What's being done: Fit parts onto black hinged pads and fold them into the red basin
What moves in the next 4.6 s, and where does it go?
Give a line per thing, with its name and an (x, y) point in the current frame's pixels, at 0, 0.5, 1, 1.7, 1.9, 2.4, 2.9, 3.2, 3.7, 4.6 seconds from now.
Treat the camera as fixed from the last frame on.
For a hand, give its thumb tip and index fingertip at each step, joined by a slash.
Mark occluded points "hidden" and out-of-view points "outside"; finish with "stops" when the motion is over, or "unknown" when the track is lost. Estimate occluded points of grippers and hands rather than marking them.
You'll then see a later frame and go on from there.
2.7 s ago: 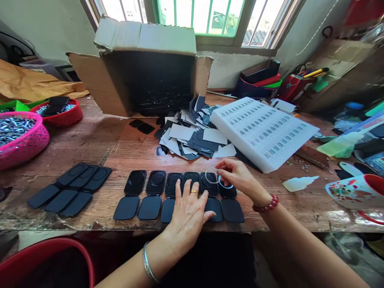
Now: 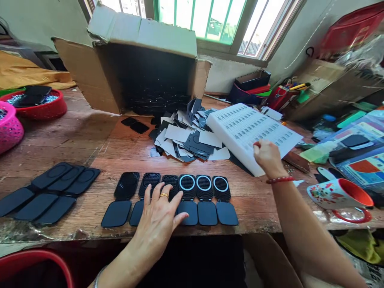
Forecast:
silver magnet ring: hidden hidden (253, 143) (174, 183) stops
silver magnet ring: hidden hidden hidden hidden hidden hidden hidden (213, 134) (149, 180) (149, 181)
left hand: (180, 210)/(180, 193) (160, 207)/(161, 194) (164, 214)/(162, 197) (166, 215)/(163, 196) (166, 215)/(164, 197) (150, 205)/(150, 191) (138, 210)/(138, 197) (140, 209)/(140, 195) (147, 209)/(142, 192) (146, 205)/(141, 185)
right hand: (253, 148)/(248, 150) (265, 157)/(264, 157) (250, 145)/(254, 145) (173, 177)/(171, 180) (177, 175)/(173, 178) (242, 134)/(240, 136) (235, 136)/(237, 139) (221, 132)/(219, 133) (155, 171)/(154, 175) (158, 179)/(156, 176)

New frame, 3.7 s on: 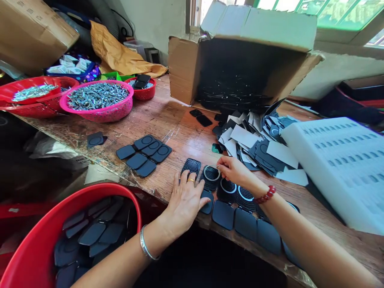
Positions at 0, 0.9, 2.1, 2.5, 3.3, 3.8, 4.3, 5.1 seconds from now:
left hand: (206, 198)/(203, 181) (205, 194)/(203, 175) (202, 191)/(204, 177) (187, 183)/(185, 171) (189, 189)/(187, 172) (189, 188)/(188, 172) (185, 184)/(186, 169) (209, 206)/(215, 202)
right hand: (218, 167)/(217, 170) (220, 175)/(217, 171) (335, 164)/(335, 166) (346, 151)/(352, 154) (198, 162)/(196, 163) (206, 166)/(199, 171) (220, 162)/(217, 165) (262, 161)/(269, 156)

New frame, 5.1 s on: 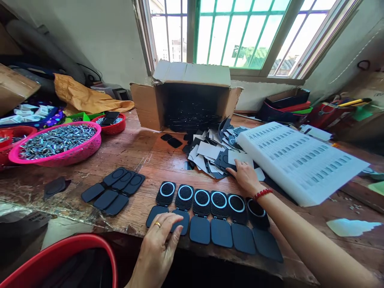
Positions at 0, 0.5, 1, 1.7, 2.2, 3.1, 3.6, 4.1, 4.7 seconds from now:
black adhesive cover with circle: hidden hidden (235, 162) (163, 201) (195, 177) (137, 255) (133, 266) (132, 263) outside
black adhesive cover with circle: hidden hidden (222, 163) (166, 231) (169, 227) (184, 227) (180, 234) (190, 220) (274, 236)
sticker backing sheet: (227, 160) (228, 162) (229, 163) (168, 218) (172, 213) (187, 230) (183, 237) (189, 242) outside
left hand: (179, 226)/(184, 219) (182, 231)/(188, 227) (175, 224)/(178, 216) (162, 215)/(162, 211) (159, 217)/(159, 212) (179, 222)/(172, 198) (173, 222)/(164, 203) (182, 233)/(174, 211) outside/(266, 273)
right hand: (227, 168)/(232, 163) (231, 166)/(234, 157) (235, 152)/(231, 149) (162, 210)/(160, 211) (201, 166)/(204, 171) (184, 217)/(180, 215) (179, 223)/(174, 228) (191, 252)/(175, 258) outside/(310, 277)

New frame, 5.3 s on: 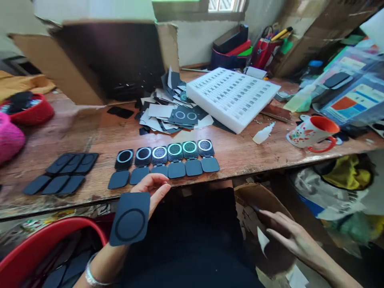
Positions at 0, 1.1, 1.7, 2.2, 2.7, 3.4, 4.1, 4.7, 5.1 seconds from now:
silver magnet ring: (124, 156) (124, 156) (116, 156) hidden hidden hidden hidden hidden hidden
black hinged pad: (122, 169) (123, 170) (111, 170) (122, 187) (127, 188) (129, 190) (126, 190) (125, 189) (123, 188)
black adhesive cover with circle: (131, 218) (111, 196) (80, 193) (73, 210) (82, 211) (84, 212) (81, 212) (83, 212) (79, 213)
black adhesive cover with circle: hidden (126, 153) (127, 153) (127, 167) (130, 170) (129, 173) (128, 173) (127, 172) (119, 172)
left hand: (170, 185)/(165, 181) (124, 177)/(102, 159) (103, 173)/(104, 166) (112, 179)/(114, 177) (119, 179)/(123, 176) (120, 181)/(125, 178) (118, 178)/(121, 178) (116, 178)/(123, 176) (113, 179)/(118, 176)
right hand: (268, 228)/(258, 211) (129, 149)/(139, 153) (129, 149)/(140, 154) (129, 160)/(142, 164) (132, 162)/(145, 166) (131, 165)/(147, 169) (128, 167)/(143, 169) (132, 166)/(143, 171) (131, 168)/(133, 173)

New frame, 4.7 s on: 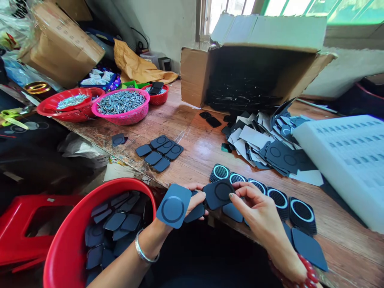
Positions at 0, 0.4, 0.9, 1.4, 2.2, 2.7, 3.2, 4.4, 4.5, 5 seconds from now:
black hinged pad: (203, 204) (202, 201) (199, 192) (205, 206) (205, 207) (206, 208) (205, 208) (204, 203) (202, 202) (171, 170)
black adhesive cover with circle: (174, 206) (172, 204) (170, 202) (174, 205) (174, 206) (174, 206) (173, 208) (170, 215) (168, 213) (143, 184)
black adhesive cover with circle: (219, 194) (214, 190) (208, 209) (225, 198) (223, 199) (223, 199) (222, 199) (215, 194) (214, 192) (181, 161)
left hand: (210, 194)/(210, 192) (209, 195)/(205, 189) (206, 191)/(206, 189) (210, 198)/(210, 196) (210, 200)/(210, 195) (211, 198)/(209, 195) (213, 198)/(212, 196) (209, 195)/(213, 192) (206, 192)/(211, 190) (171, 165)/(172, 163)
right hand: (229, 194)/(234, 203) (229, 196)/(229, 202) (229, 222)/(224, 224) (236, 195)/(242, 206) (233, 197)/(239, 206) (233, 197)/(239, 206) (233, 199)/(237, 207) (229, 191)/(240, 203) (224, 190)/(237, 193) (228, 177)/(225, 191)

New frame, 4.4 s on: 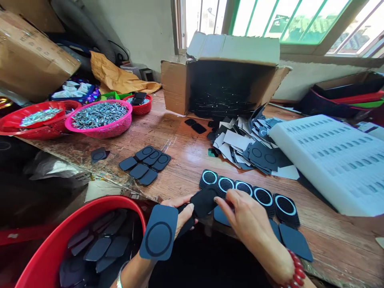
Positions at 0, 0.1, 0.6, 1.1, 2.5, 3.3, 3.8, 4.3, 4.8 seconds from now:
silver magnet ring: (209, 177) (209, 177) (209, 177) (209, 177) (209, 177) (200, 182) hidden hidden hidden
black hinged pad: (194, 214) (191, 213) (159, 182) (143, 162) (139, 165) stops
black hinged pad: (207, 187) (207, 187) (207, 187) (207, 187) (207, 187) (188, 194) (195, 219) (197, 221) (198, 221)
black adhesive cover with circle: (159, 233) (157, 230) (129, 202) (137, 180) (230, 211) (224, 196) (214, 208) stops
black adhesive cover with circle: (204, 202) (203, 200) (168, 172) (145, 153) (145, 157) stops
left hand: (199, 204)/(203, 200) (195, 201)/(201, 197) (158, 177)/(159, 174) (155, 164)/(152, 155) (197, 203)/(194, 196) (191, 193)/(192, 193) (198, 216)/(204, 214) (200, 219)/(206, 216) (201, 219)/(208, 216)
right hand: (218, 197)/(229, 207) (214, 196)/(226, 198) (215, 183)/(214, 196) (214, 205)/(214, 208) (254, 228)/(243, 231) (232, 191)/(235, 194) (219, 198)/(220, 199) (219, 198)/(222, 201) (219, 200)/(222, 202)

